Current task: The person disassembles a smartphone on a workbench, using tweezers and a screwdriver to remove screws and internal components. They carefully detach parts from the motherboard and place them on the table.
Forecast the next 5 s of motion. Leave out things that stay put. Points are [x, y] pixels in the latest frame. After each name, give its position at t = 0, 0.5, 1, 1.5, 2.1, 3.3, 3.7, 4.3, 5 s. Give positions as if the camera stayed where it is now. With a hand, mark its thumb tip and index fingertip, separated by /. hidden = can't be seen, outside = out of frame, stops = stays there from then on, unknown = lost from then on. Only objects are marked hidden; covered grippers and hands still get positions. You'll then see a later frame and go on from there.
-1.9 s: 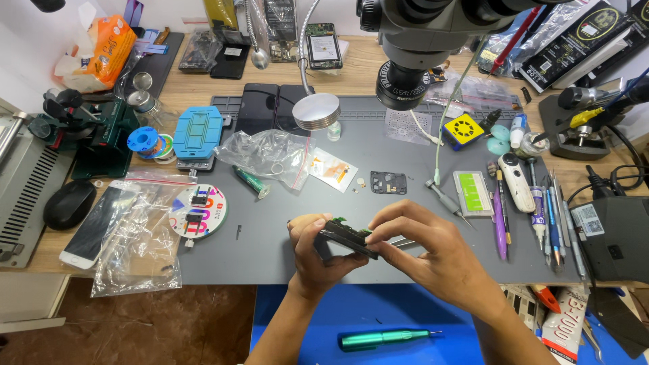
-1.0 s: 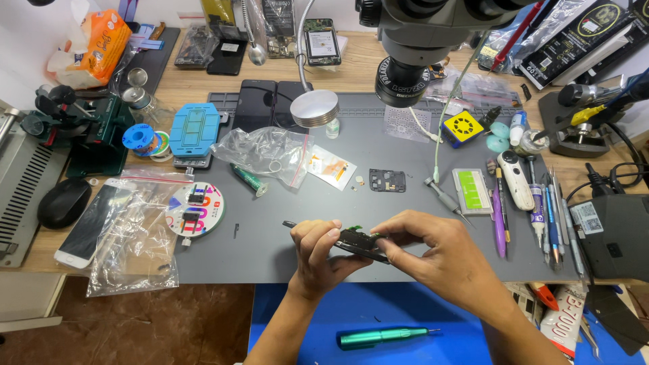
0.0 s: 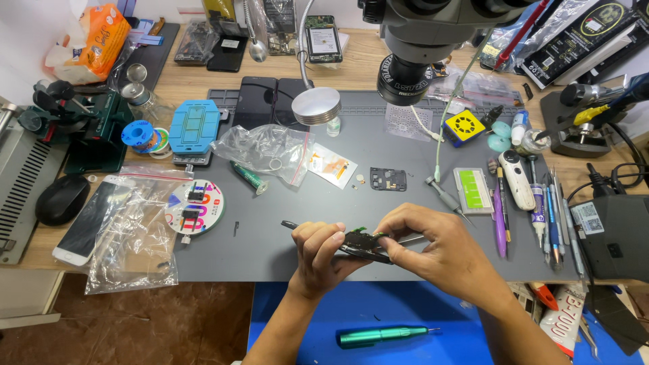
right hand: [383, 244]/[379, 241] [383, 242]/[381, 240] [380, 241]/[375, 235] [380, 241]/[378, 237] [384, 243]/[381, 237] [383, 244]/[383, 239] [383, 240]/[381, 240] [385, 242]/[382, 238] [383, 238]/[374, 212]

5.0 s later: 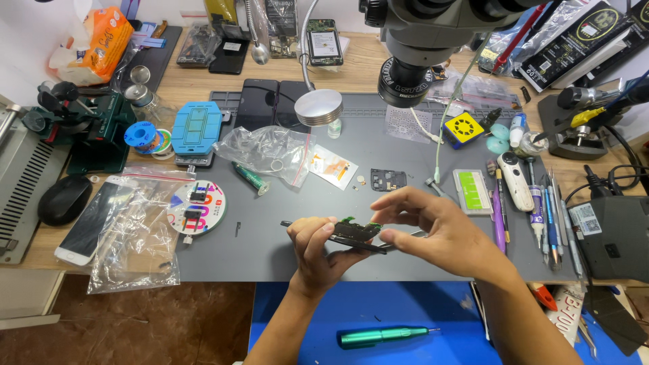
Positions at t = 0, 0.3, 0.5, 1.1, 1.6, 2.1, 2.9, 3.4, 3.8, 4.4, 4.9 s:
opened black smartphone with exposed motherboard: [351, 235] [323, 228] [306, 213] [325, 235] [303, 226] [303, 225] [306, 227] [308, 228] [309, 229] [310, 229] [308, 223]
tiny phone component: [362, 180] [362, 180] [362, 180] [362, 180] [362, 180] [362, 180] [342, 168] [341, 162] [339, 165] [337, 170] [342, 167]
left hand: [371, 244]/[332, 230] [357, 245]/[295, 218] [329, 235]/[300, 187] [292, 207]/[334, 190] [267, 196]/[306, 183] [269, 194]/[310, 182] [270, 198]/[315, 185] [274, 196]/[318, 184] [276, 195]/[321, 185] [275, 195]/[323, 185] [296, 223]/[307, 182]
right hand: [384, 237]/[374, 212] [404, 205]/[404, 187] [406, 201]/[406, 195] [412, 202]/[412, 203] [410, 204]/[416, 227] [372, 187]/[372, 186] [343, 171]/[347, 168] [345, 165]/[341, 159] [342, 166]/[338, 159] [338, 175]/[335, 163] [343, 169]/[340, 160]

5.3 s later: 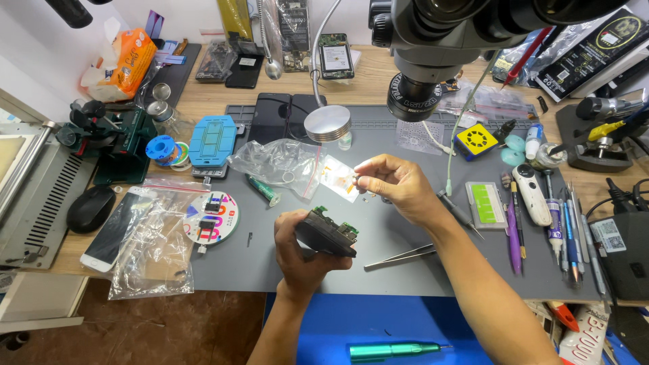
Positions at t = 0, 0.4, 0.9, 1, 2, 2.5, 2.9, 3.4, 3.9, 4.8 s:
opened black smartphone with exposed motherboard: [326, 233] [329, 234] [333, 235] [337, 238] [346, 242] [347, 242] [348, 244] [344, 239] [302, 230] [317, 239]
tiny phone component: [356, 177] [355, 188] [358, 190] [357, 200] hidden hidden hidden hidden hidden hidden
left hand: [355, 259]/[300, 216] [356, 256]/[305, 219] [359, 257]/[310, 220] [361, 258]/[314, 223] [367, 261]/[330, 229] [368, 260]/[330, 231] [369, 262]/[335, 235] [363, 259]/[319, 230] [279, 221]/[300, 190] [280, 208]/[329, 196]
right hand: [360, 181]/[357, 171] [360, 190]/[356, 181] [362, 195]/[358, 185] [362, 205]/[358, 194] [365, 237]/[348, 208] [364, 237]/[347, 210] [364, 237]/[347, 213] [373, 231]/[359, 194] [410, 190]/[405, 183] [363, 203]/[365, 199]

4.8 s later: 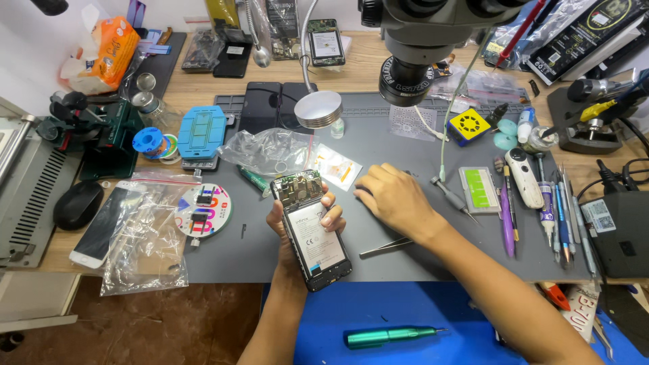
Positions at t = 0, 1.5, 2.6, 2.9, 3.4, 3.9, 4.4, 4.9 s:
opened black smartphone with exposed motherboard: [312, 229] [312, 225] [320, 231] stops
left hand: [274, 199]/[324, 185] [275, 193]/[321, 185] [283, 193]/[330, 191] [283, 192]/[335, 199] [288, 190]/[339, 201] [292, 188]/[339, 201] [292, 189]/[342, 195] [291, 190]/[335, 185]
right hand: [358, 192]/[360, 188] [354, 178]/[349, 177] [298, 188]/[301, 166] [300, 197]/[299, 169] [301, 198]/[297, 168] [303, 197]/[298, 170] [308, 190]/[301, 168] [310, 198]/[306, 188]

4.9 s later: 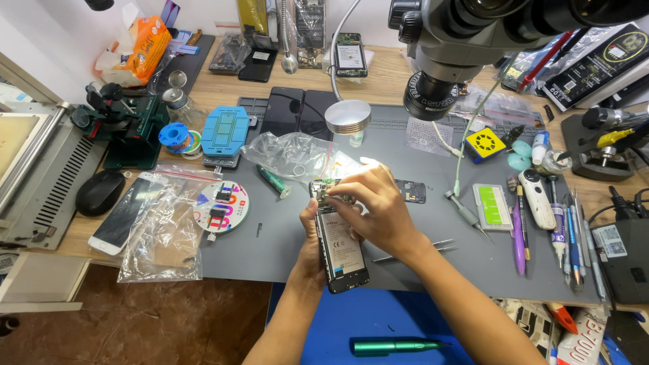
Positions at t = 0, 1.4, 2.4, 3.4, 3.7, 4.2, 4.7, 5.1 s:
opened black smartphone with exposed motherboard: [340, 237] [342, 238] [343, 239] [352, 242] stops
left hand: [311, 193]/[353, 192] [293, 203]/[326, 206] [294, 214]/[327, 220] [302, 219]/[334, 228] [322, 204]/[359, 214] [329, 202]/[369, 215] stops
right hand: [330, 202]/[328, 191] [329, 200]/[330, 194] [331, 200]/[332, 195] [343, 200]/[344, 196] [342, 201]/[341, 197] [343, 202]/[345, 197] [344, 204]/[341, 200] [343, 206]/[342, 203]

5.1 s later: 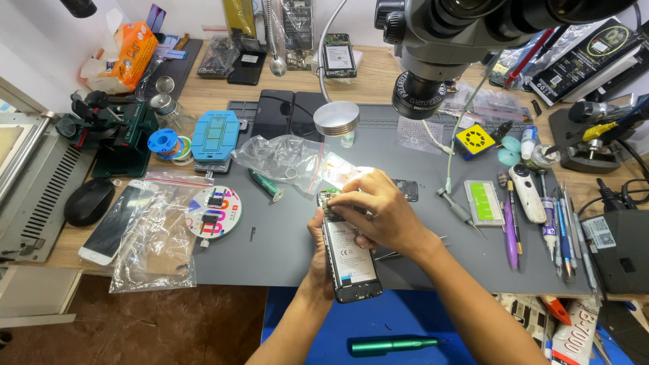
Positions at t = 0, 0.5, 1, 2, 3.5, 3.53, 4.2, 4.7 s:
right hand: [336, 207]/[334, 204] [335, 208]/[333, 206] [337, 194]/[335, 172] [330, 204]/[323, 174] [339, 210]/[340, 207] [339, 210]/[340, 208] [343, 202]/[340, 192] [335, 205]/[331, 186]

